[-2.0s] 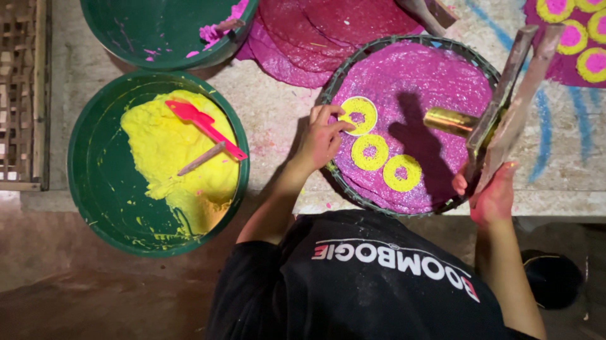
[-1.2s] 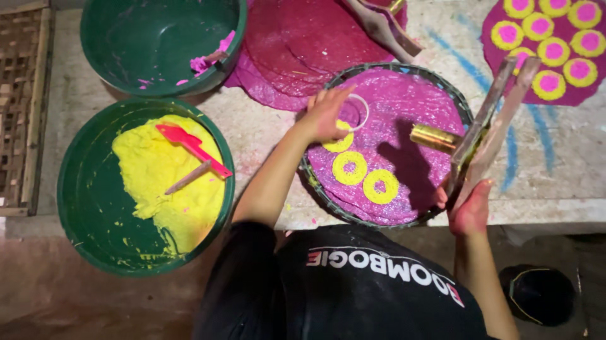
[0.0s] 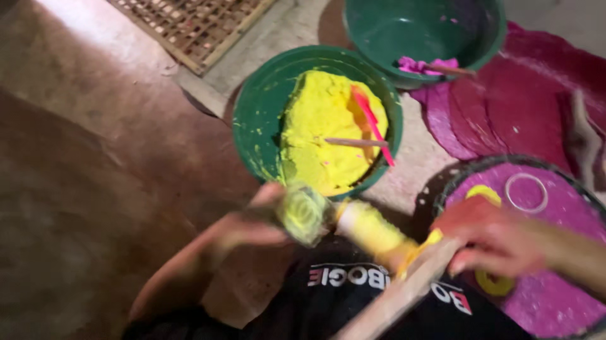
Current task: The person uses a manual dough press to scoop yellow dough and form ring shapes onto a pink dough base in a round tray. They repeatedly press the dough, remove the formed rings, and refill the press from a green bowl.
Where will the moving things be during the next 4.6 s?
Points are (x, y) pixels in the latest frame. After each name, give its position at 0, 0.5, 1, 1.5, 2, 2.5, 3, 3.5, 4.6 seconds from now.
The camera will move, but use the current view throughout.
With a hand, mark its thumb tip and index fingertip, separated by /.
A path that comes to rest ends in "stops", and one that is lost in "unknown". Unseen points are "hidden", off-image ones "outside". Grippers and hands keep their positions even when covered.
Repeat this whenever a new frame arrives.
wooden dough press with brass barrel: (303, 213) (237, 137) (247, 138) (242, 131) (318, 152) (306, 145) (298, 142) (283, 120) (263, 126)
wooden press plunger: (409, 279) (249, 77) (250, 86) (245, 80) (361, 100) (353, 82) (338, 80) (296, 58) (322, 72)
wooden dough stick: (355, 143) (338, 142) (353, 160) (370, 179) (366, 131) (358, 136) (352, 134) (322, 94) (370, 64)
left hand: (305, 223)/(319, 212) (269, 139)/(262, 127) (267, 129)/(247, 110) (264, 121)/(239, 99) (336, 153)/(328, 119) (325, 150)/(315, 108) (313, 135)/(303, 95) (303, 113)/(286, 87) (278, 152)/(289, 131)
right hand: (449, 274)/(442, 253) (337, 146)/(342, 123) (310, 143)/(315, 146) (380, 183)/(357, 177) (404, 131)/(386, 121) (397, 141)/(389, 134) (395, 146)/(383, 133) (369, 126)/(358, 104) (422, 75)/(410, 54)

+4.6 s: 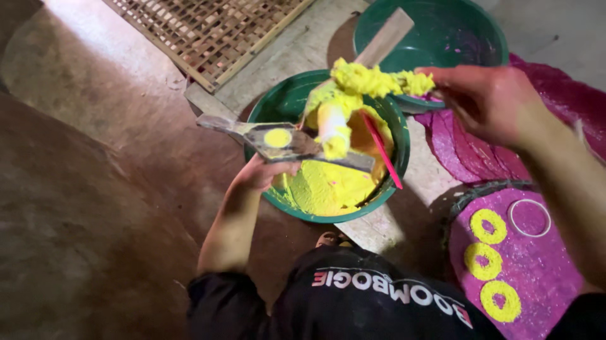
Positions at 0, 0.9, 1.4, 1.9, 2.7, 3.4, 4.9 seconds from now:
wooden dough press with brass barrel: (279, 141) (234, 111) (398, 187) (484, 271) outside outside (522, 229)
wooden press plunger: (341, 90) (227, 43) (546, 172) (540, 304) outside outside (544, 233)
round tray with pink sheet: (526, 260) (526, 260) (526, 260) (526, 260) (551, 276) (583, 261) (538, 270)
white plastic ring: (529, 218) (529, 218) (529, 218) (529, 218) (529, 218) (503, 230) (492, 232)
wooden dough stick: (388, 82) (334, 116) (313, 168) stops
left hand: (293, 167)/(304, 147) (267, 117)/(264, 102) (399, 194)/(417, 178) (490, 301)/(518, 295) (467, 196)/(476, 188) (481, 245)/(492, 239) (501, 158)/(515, 164)
right hand: (445, 98)/(433, 77) (356, 141)/(352, 141) (573, 187)/(574, 108) (534, 313)/(559, 280) outside outside/(605, 332) (559, 260)/(536, 274)

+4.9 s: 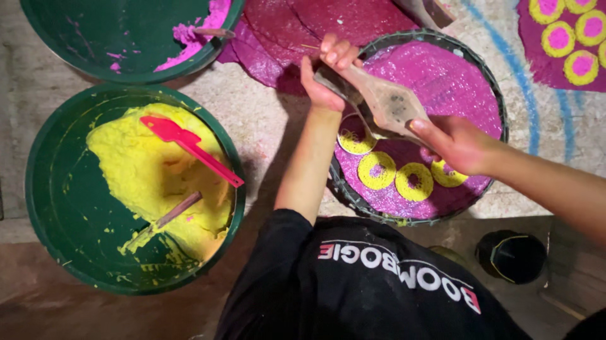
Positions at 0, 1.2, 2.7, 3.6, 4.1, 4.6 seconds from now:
wooden dough press with brass barrel: (374, 115) (497, 132) (487, 136) (376, 124) (363, 112) (439, 99)
wooden press plunger: (393, 106) (547, 146) (533, 146) (390, 112) (376, 101) (463, 89)
round tray with pink sheet: (417, 127) (417, 127) (425, 117) (417, 120) stops
white plastic ring: (357, 133) (366, 125) (375, 120) (370, 129) stops
left hand: (308, 57)/(324, 53) (361, 149)/(370, 95) (363, 141)/(368, 125) (310, 65)/(324, 77) (299, 44)/(312, 62) (361, 85)/(375, 70)
right hand: (417, 125)/(416, 140) (555, 190)/(490, 163) (537, 191)/(478, 166) (412, 124)/(417, 147) (395, 117)/(398, 121) (487, 110)/(486, 134)

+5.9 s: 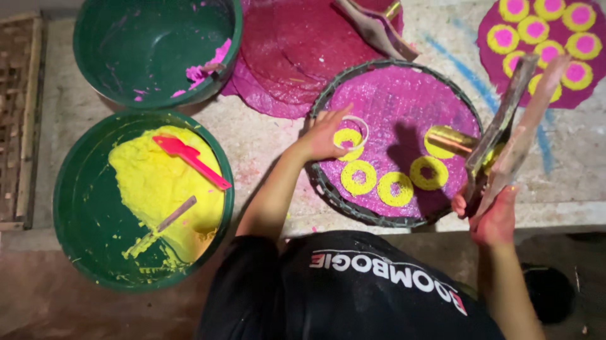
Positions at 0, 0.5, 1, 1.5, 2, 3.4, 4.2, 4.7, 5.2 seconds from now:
wooden dough press with brass barrel: (483, 151) (386, 162) (293, 318) (84, 318) (35, 300) (50, 288) (75, 261) (150, 220) (82, 216)
wooden press plunger: (516, 146) (404, 179) (323, 330) (170, 229) outside (0, 248) (39, 213) (150, 152) (49, 158)
white plastic ring: (349, 133) (349, 102) stops
wooden dough stick: (167, 223) (167, 223) (167, 223) (167, 223) (151, 230) hidden (134, 217) (145, 231) (124, 193)
left hand: (348, 156)/(350, 106) (387, 181)/(399, 140) (295, 315)/(299, 287) (166, 331)/(168, 300) (46, 273)/(8, 280) (65, 261)/(28, 269) (85, 247)/(48, 240) (161, 216)/(141, 198) (114, 200)/(92, 190)
right hand: (523, 189)/(472, 182) (418, 215)/(428, 184) (347, 329)/(345, 283) (202, 152)/(176, 172) (170, 221)/(151, 214) (192, 240)/(193, 231) (150, 208)/(147, 203) (177, 226)/(138, 225) (199, 205)/(149, 196)

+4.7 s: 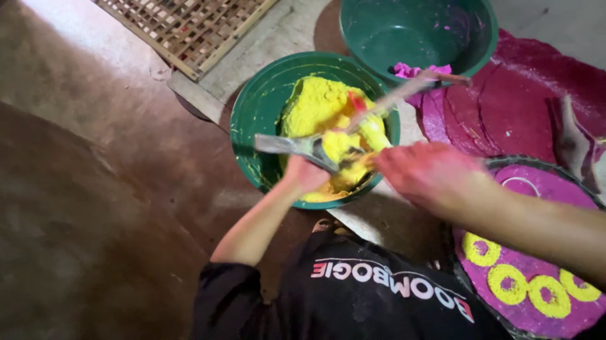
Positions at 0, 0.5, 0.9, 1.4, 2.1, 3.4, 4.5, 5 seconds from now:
wooden dough press with brass barrel: (327, 151) (291, 111) (300, 120) (311, 112) (324, 135) (300, 113) (486, 253) (536, 249)
wooden press plunger: (379, 109) (318, 60) (328, 54) (328, 47) (365, 90) (311, 53) (511, 300) (590, 280)
wooden dough stick: (362, 161) (347, 121) (340, 119) (353, 126) (360, 146) (343, 137) (324, 188) (324, 188)
left hand: (338, 156)/(335, 132) (320, 119)/(313, 100) (325, 111)/(311, 86) (328, 111)/(317, 80) (337, 145)/(329, 106) (312, 111)/(302, 86) (492, 273)/(509, 256) (495, 237)/(528, 231)
right hand: (405, 178)/(377, 154) (393, 173)/(374, 139) (374, 157)/(365, 128) (381, 153)/(371, 133) (396, 164)/(383, 147) (367, 155)/(355, 134) (525, 294)/(546, 306) (548, 336)/(536, 291)

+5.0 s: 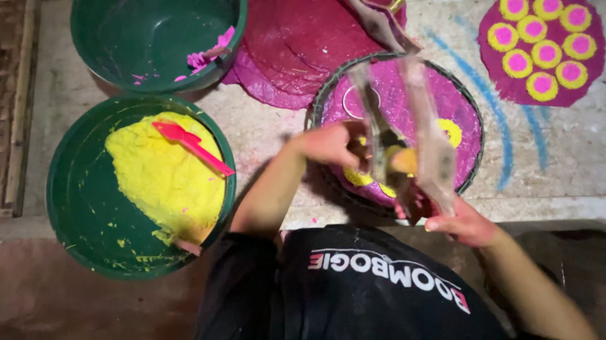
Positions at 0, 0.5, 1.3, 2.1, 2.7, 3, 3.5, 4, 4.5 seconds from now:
wooden dough press with brass barrel: (386, 156) (465, 147) (423, 137) (352, 137) (355, 135) (343, 133) (427, 124) (474, 145) (472, 150)
wooden press plunger: (431, 156) (511, 166) (461, 146) (366, 120) (368, 123) (353, 126) (459, 114) (517, 152) (511, 160)
white plastic ring: (361, 101) (361, 101) (349, 140) (340, 143) (340, 143) (340, 143) (340, 143) (358, 114) (345, 130)
left hand: (357, 166)/(377, 142) (323, 149)/(315, 131) (351, 146)/(341, 113) (286, 86)/(299, 82) (297, 87)/(310, 86) (284, 80)/(295, 85) (352, 138)/(346, 101) (357, 135)/(353, 85) (333, 146)/(328, 122)
right hand: (427, 228)/(407, 190) (460, 215)/(453, 182) (447, 198)/(425, 176) (399, 134)/(398, 153) (391, 138)/(398, 153) (374, 144)/(379, 162) (478, 137)/(461, 158) (536, 182)/(480, 181) (526, 188)/(475, 190)

